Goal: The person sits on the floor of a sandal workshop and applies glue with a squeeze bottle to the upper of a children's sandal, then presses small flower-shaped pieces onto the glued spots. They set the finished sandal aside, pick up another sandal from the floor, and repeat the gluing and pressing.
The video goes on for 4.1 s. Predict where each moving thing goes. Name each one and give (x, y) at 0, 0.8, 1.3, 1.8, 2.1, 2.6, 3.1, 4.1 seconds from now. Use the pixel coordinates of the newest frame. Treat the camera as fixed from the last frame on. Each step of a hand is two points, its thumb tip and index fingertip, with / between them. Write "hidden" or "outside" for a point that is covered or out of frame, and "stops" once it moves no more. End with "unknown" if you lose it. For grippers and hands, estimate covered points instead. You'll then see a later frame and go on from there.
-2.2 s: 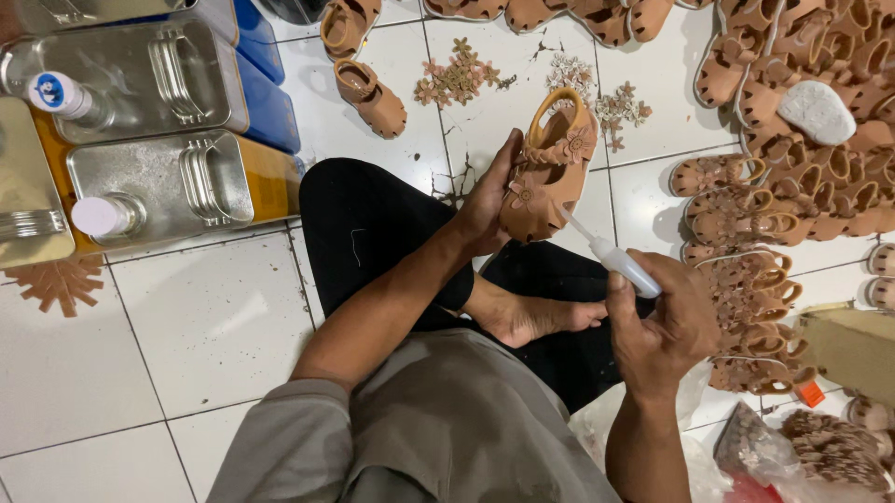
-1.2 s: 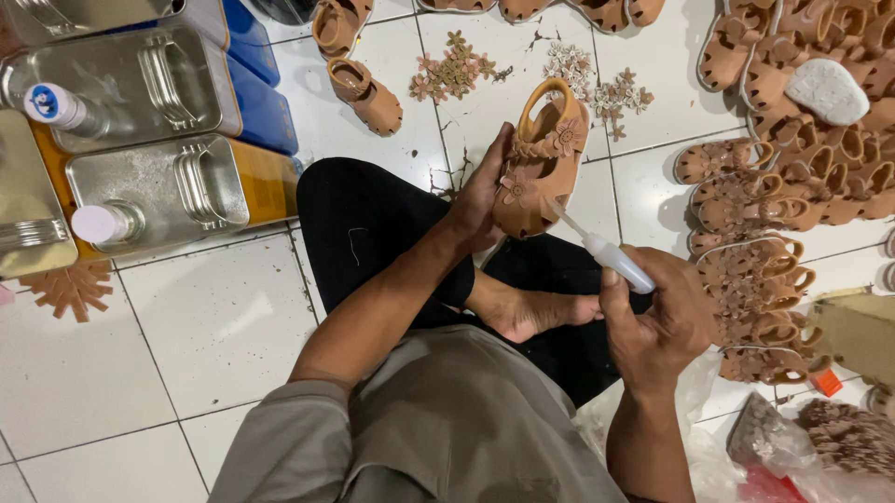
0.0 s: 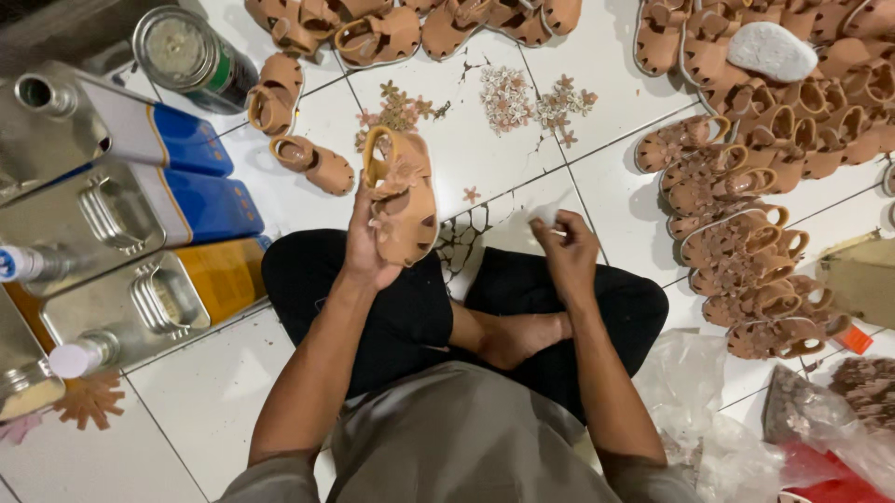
tan children's sandal with flowers: (400, 196) (392, 186) (429, 193) (467, 201) (470, 206) (471, 208) (471, 209) (486, 229)
white glue squeeze bottle: (544, 224) (501, 163) (501, 163) hidden hidden hidden hidden hidden
small flower-shaped piece: hidden (570, 137) (549, 181) (499, 225) (493, 231) (489, 236) (487, 235) (486, 256)
left hand: (363, 183)/(401, 165) (357, 176)/(393, 161) (395, 180)/(432, 171) (429, 184)/(478, 183) (428, 191)/(477, 185) (428, 191)/(478, 189) (429, 191)/(481, 189) (443, 183)/(509, 208)
right hand: (536, 220)/(546, 215) (569, 135)/(582, 127) (554, 185)/(550, 187) (514, 229)/(506, 236) (509, 234)/(504, 243) (501, 236)/(499, 244) (500, 235)/(498, 245) (537, 259)/(549, 219)

